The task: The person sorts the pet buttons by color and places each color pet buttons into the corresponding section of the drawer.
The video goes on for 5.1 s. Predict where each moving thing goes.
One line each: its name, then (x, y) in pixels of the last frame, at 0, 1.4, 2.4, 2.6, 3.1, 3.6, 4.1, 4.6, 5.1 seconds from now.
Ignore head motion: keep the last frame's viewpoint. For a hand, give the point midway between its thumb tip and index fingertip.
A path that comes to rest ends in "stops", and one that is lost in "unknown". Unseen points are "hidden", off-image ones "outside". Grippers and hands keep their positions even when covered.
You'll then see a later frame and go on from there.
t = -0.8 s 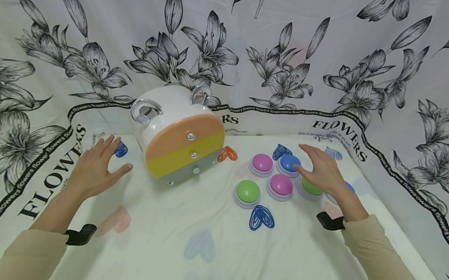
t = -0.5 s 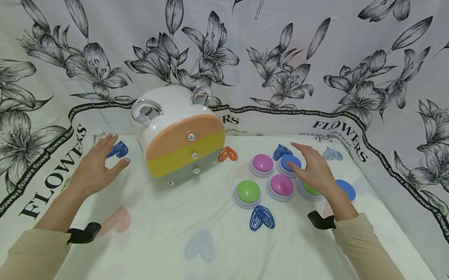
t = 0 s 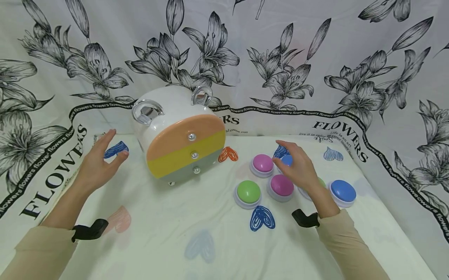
orange drawer: (187, 135) (187, 135) (187, 135) (187, 135) (183, 135) (183, 136) (186, 140) (188, 144) (191, 147)
left hand: (113, 140) (127, 122) (132, 113) (135, 113) stops
right hand: (271, 151) (215, 150) (186, 140) (185, 139) (184, 136) (186, 137) (190, 142) (194, 146) (198, 151)

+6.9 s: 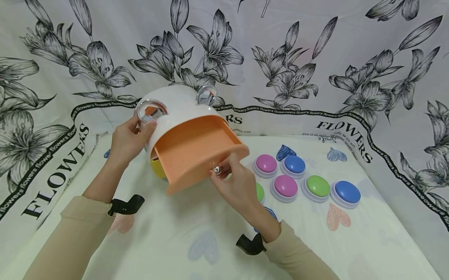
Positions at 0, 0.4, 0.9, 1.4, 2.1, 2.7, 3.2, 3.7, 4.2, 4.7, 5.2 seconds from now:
green pet button: (260, 191) (260, 191) (260, 191) (260, 191) (260, 191) (260, 191) (250, 192) (251, 193) (252, 191) (260, 176) (266, 158)
right hand: (211, 170) (212, 172) (213, 174) (214, 179) (239, 177) (246, 185) (246, 192) (247, 194) (248, 191) (256, 176) (263, 157)

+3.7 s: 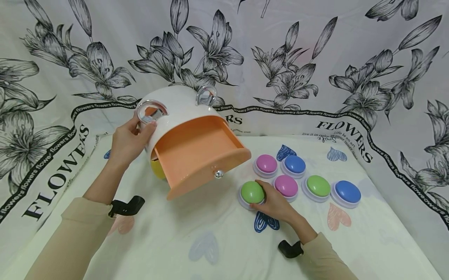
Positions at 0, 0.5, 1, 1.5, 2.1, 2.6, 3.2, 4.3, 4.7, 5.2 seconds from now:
green pet button: (252, 194) (253, 192) (261, 176) (267, 158) (264, 139) (250, 127) (223, 125) (181, 148) (176, 151) (176, 154)
right hand: (247, 194) (249, 191) (257, 176) (263, 157) (261, 137) (246, 126) (220, 125) (176, 148) (171, 151) (173, 154)

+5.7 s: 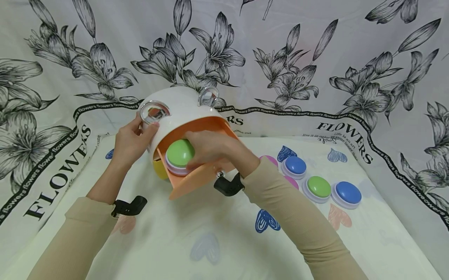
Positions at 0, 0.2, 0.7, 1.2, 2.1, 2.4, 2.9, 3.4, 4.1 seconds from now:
right hand: (179, 156) (177, 154) (177, 140) (198, 135) (254, 144) (277, 151) (303, 161) (314, 175) (317, 184)

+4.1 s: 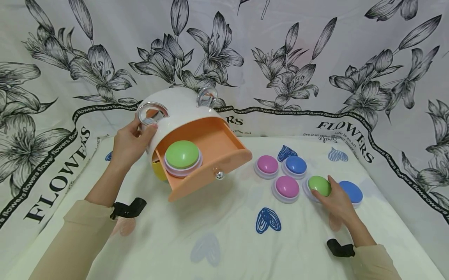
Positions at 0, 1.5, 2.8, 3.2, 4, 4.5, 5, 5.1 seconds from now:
green pet button: (319, 187) (327, 177) (293, 142) (275, 132) (242, 125) (225, 133) (216, 138) (215, 140)
right hand: (317, 184) (325, 174) (291, 138) (270, 130) (237, 123) (219, 130) (209, 136) (208, 137)

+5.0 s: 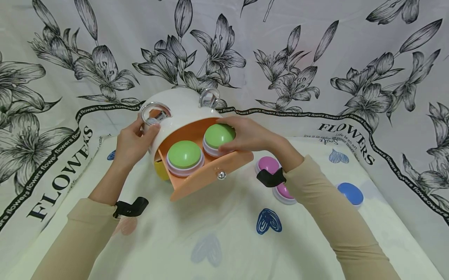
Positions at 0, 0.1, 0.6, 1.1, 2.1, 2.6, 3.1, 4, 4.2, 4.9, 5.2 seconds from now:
right hand: (211, 136) (210, 137) (208, 139) (210, 139) (224, 127) (237, 137) (236, 159) (217, 177) (215, 177) (216, 176) (215, 172)

